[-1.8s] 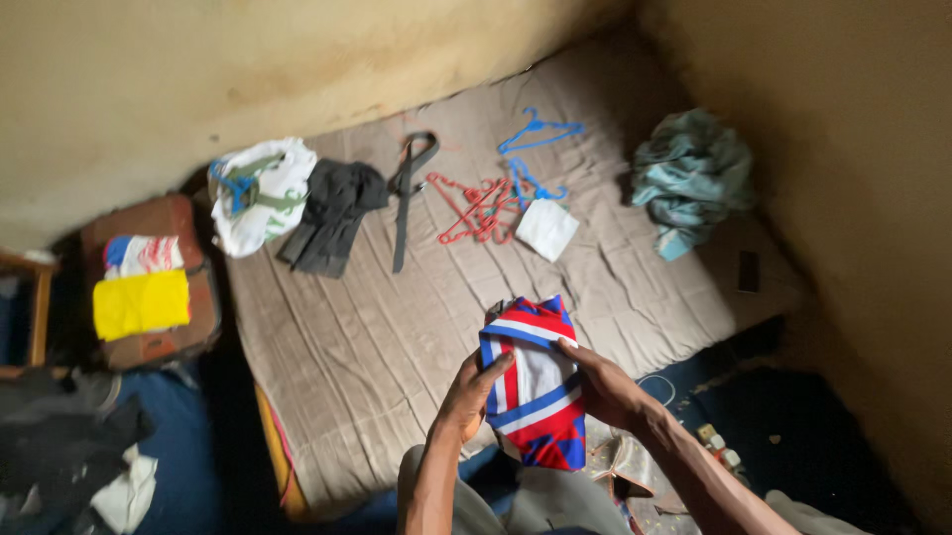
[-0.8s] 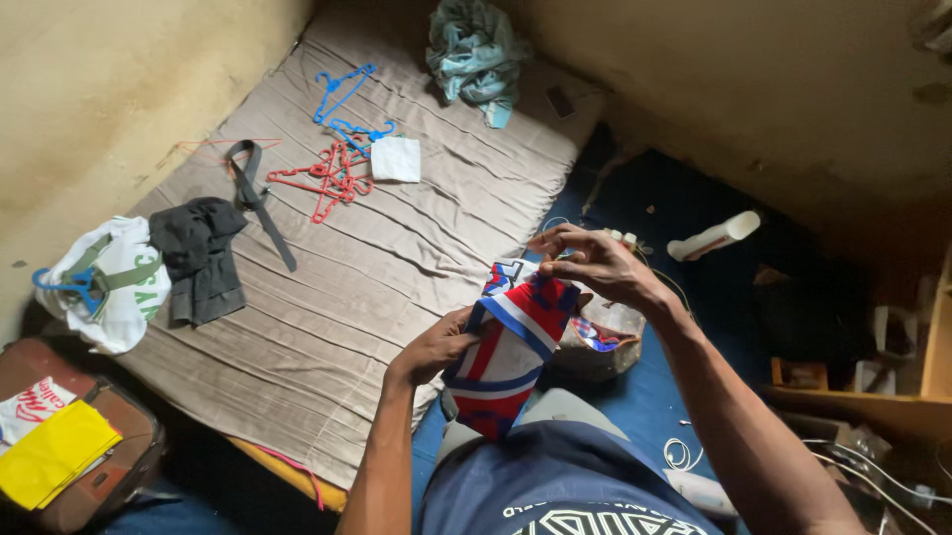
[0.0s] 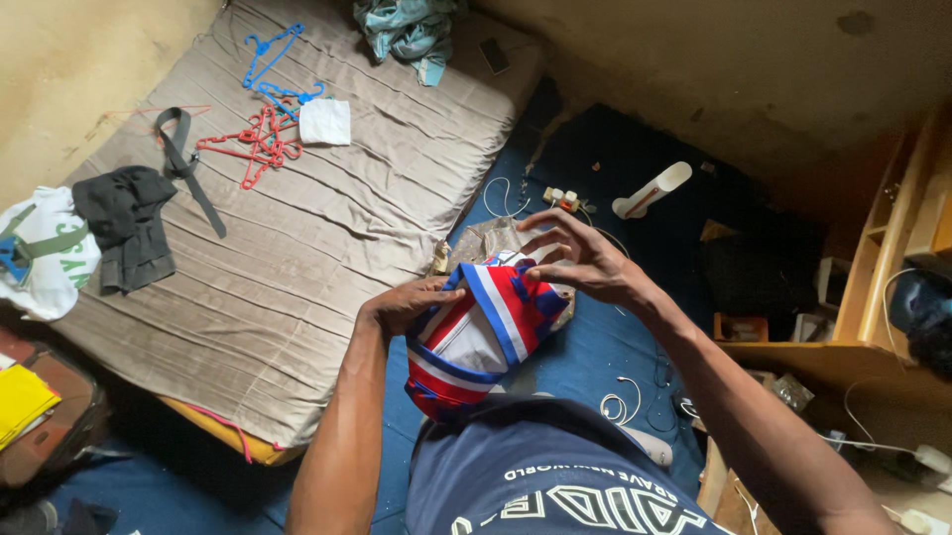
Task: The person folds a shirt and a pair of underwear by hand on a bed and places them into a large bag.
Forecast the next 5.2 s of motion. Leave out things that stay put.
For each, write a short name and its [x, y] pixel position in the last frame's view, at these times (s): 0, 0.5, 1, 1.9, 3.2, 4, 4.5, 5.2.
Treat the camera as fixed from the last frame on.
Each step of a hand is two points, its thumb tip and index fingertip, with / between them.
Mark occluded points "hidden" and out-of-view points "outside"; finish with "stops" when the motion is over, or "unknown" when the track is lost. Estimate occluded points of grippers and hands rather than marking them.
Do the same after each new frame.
red, white and blue jersey: [479, 336] [489, 278] [511, 210] [553, 121] [521, 114] [520, 160] [502, 182] [504, 252]
left hand: [461, 295]/[480, 291] [481, 230]/[495, 241] [504, 161]/[517, 188] [502, 142]/[488, 139] [459, 162]/[504, 117] [472, 126]/[492, 130] [464, 175]/[485, 178] [502, 247]/[507, 249]
right hand: [534, 275]/[522, 236] [546, 200]/[527, 212] [547, 147]/[539, 154] [597, 76]/[585, 85] [596, 92]/[564, 110] [531, 124]/[517, 139] [506, 153]/[498, 166] [531, 262]/[525, 253]

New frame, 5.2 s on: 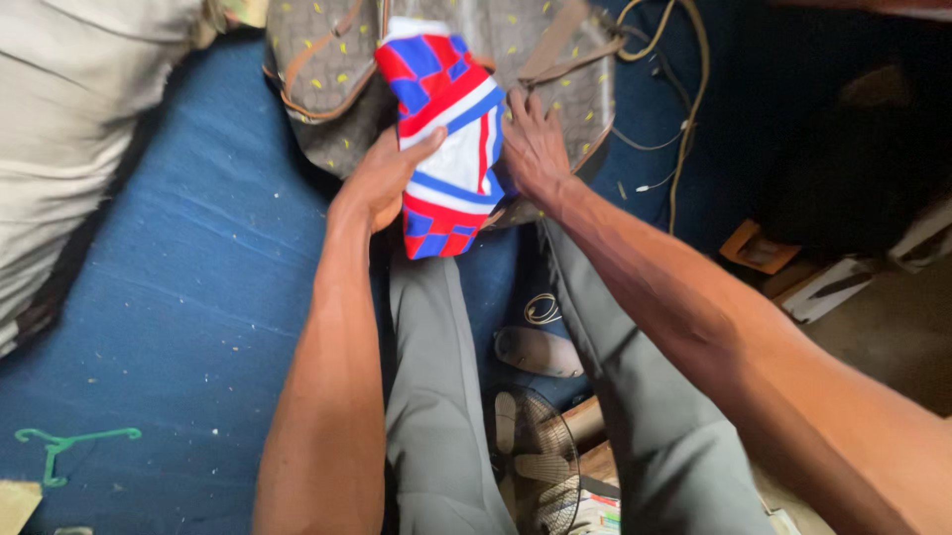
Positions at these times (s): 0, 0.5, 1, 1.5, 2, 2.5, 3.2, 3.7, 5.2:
red, white and blue jersey: [443, 141] [433, 161] [512, 176] [510, 184] [518, 198] [518, 180] [512, 188] [487, 197] hidden
large brown patterned bag: [446, 97] [420, 98] [449, 87] [456, 102] [463, 100] [461, 117] [461, 120] [454, 123] outside
left hand: [442, 131]/[454, 118] [430, 157]/[445, 146] [544, 145]/[537, 151] [520, 166]/[511, 140] [523, 133]/[516, 131] [506, 208]/[510, 180] [519, 229]/[513, 211] [526, 229]/[512, 209] outside
right hand: [510, 147]/[501, 112] [565, 112]/[559, 98] [588, 115]/[593, 126] [586, 141]/[584, 126] [562, 145]/[573, 115] [549, 167]/[572, 123] [552, 202]/[575, 171] [545, 210]/[558, 202] outside

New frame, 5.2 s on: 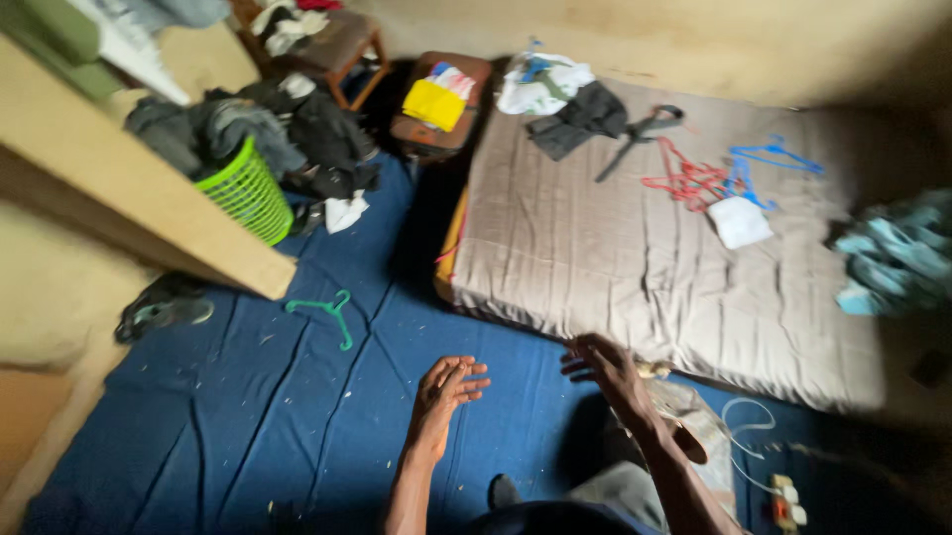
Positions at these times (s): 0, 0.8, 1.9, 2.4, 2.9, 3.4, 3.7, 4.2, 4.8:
black and white striped jersey: [278, 25] [278, 25] [278, 25] [278, 25] [278, 25] [271, 15] outside outside outside
left hand: [464, 363]/[473, 364] [408, 162]/[419, 169] outside/[356, 8] outside [319, 35]/[326, 45] [274, 12]/[281, 22] outside outside outside
right hand: [583, 344]/[567, 347] [477, 145]/[468, 162] outside/[392, 4] outside outside outside/[343, 5] outside outside outside

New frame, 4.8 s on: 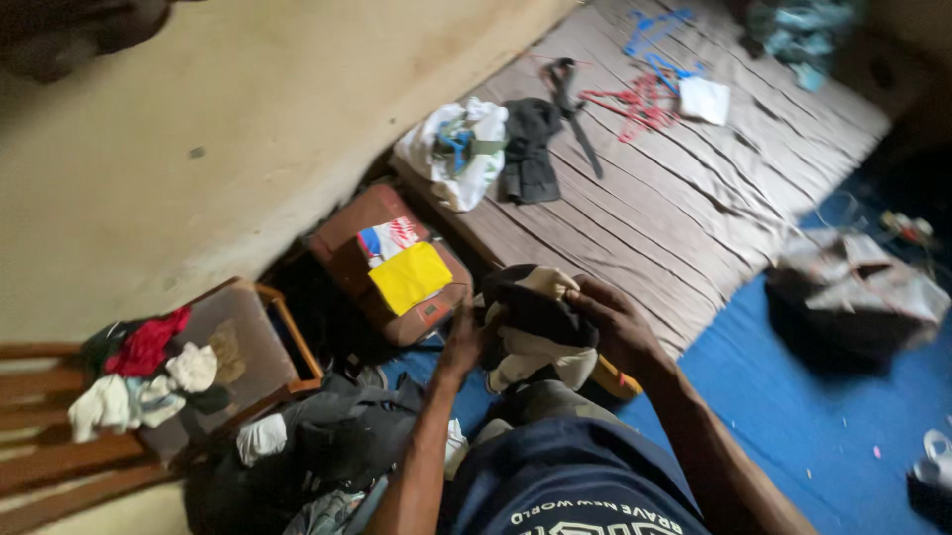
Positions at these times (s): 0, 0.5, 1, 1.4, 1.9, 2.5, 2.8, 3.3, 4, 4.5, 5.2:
black and white striped jersey: [538, 324] [628, 369] [735, 484] outside outside outside outside outside outside [913, 45] [746, 112]
left hand: [500, 302]/[479, 270] [604, 369]/[605, 334] [750, 495]/[753, 480] outside outside outside outside outside outside [796, 41]/[785, 42] [711, 158]/[702, 153]
right hand: [573, 292]/[565, 297] [692, 382]/[669, 366] [789, 532]/[780, 519] outside outside outside outside outside outside outside [855, 87]/[843, 95]

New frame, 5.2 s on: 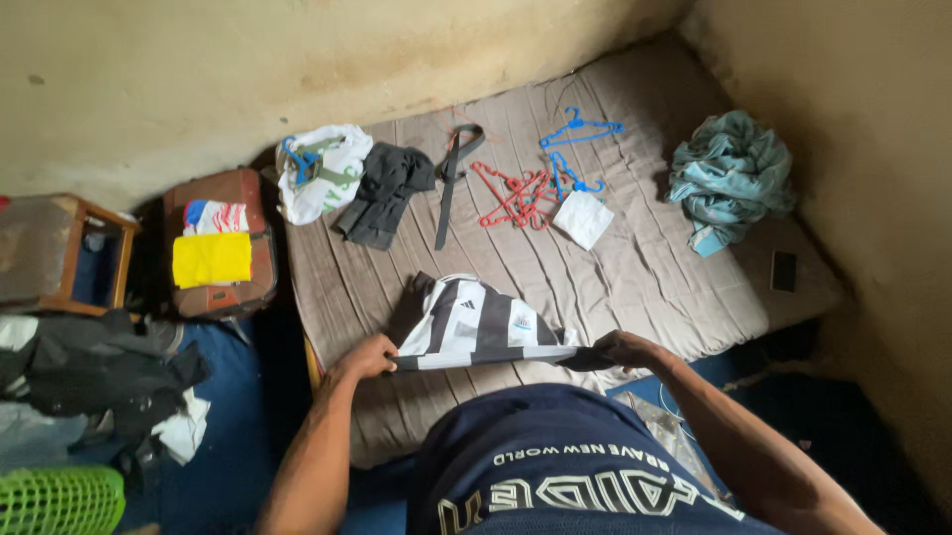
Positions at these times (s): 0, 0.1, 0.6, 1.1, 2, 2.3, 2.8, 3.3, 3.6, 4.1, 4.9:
black and white striped jersey: [483, 327] [486, 324] [495, 301] [487, 255] [470, 248] [469, 289] [463, 319] [462, 324] [454, 275] [455, 278] [464, 298]
left hand: [396, 366]/[397, 355] [398, 368]/[399, 358] [417, 342]/[414, 339] [396, 248]/[378, 252] [393, 298]/[389, 289] [404, 339]/[403, 336] [402, 383]/[405, 381] [414, 351]/[411, 354] [401, 257]/[401, 252] [413, 310]/[398, 294] [412, 321]/[406, 325]
right hand: [600, 356]/[594, 356] [596, 350]/[587, 349] [603, 319]/[594, 317] [583, 213]/[581, 215] [580, 255]/[571, 254] [557, 300]/[550, 301] [545, 325]/[543, 333] [524, 313]/[525, 322] [513, 247]/[518, 240] [519, 302]/[522, 284] [537, 305]/[539, 310]

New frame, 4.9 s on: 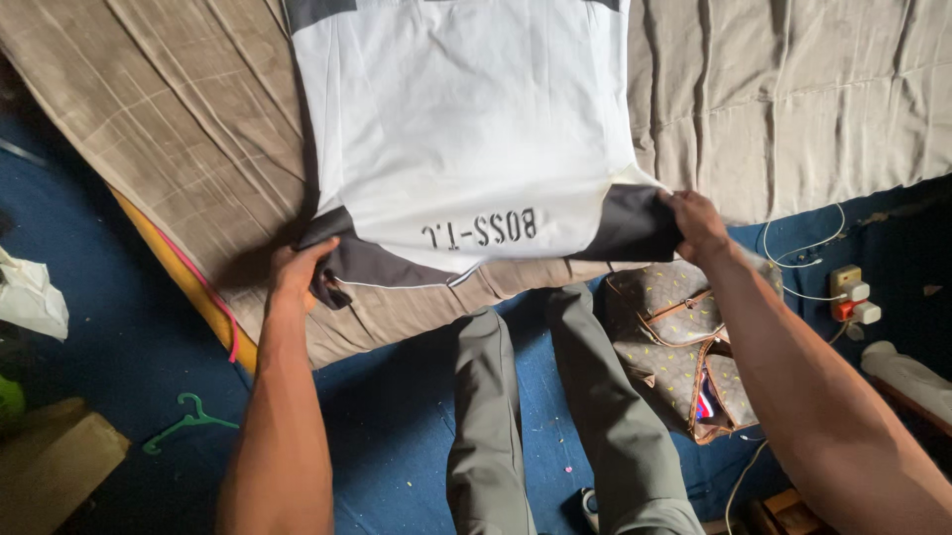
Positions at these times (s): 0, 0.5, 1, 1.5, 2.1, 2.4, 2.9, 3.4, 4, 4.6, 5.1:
black and white striped jersey: [473, 149] [484, 161] [472, 166] [462, 169] [474, 171] [472, 171] [484, 171] [475, 165] [468, 182] [455, 181] [434, 163]
left hand: [336, 235]/[325, 233] [378, 272]/[350, 249] [588, 238]/[569, 236] [504, 228]/[494, 229] [544, 211]/[533, 212] [557, 222]/[542, 208] [589, 224]/[579, 199] [625, 194]/[616, 187] [439, 233]/[434, 230] [325, 257]/[322, 257] [274, 277]/[274, 254]
right hand: [665, 187]/[662, 192] [659, 227]/[666, 225] [576, 257]/[584, 244] [556, 286]/[557, 267] [619, 256]/[620, 254] [602, 266]/[621, 258] [635, 262]/[643, 264] [632, 267]/[628, 267] [622, 250]/[631, 238] [421, 313]/[413, 279] [406, 327]/[397, 307]

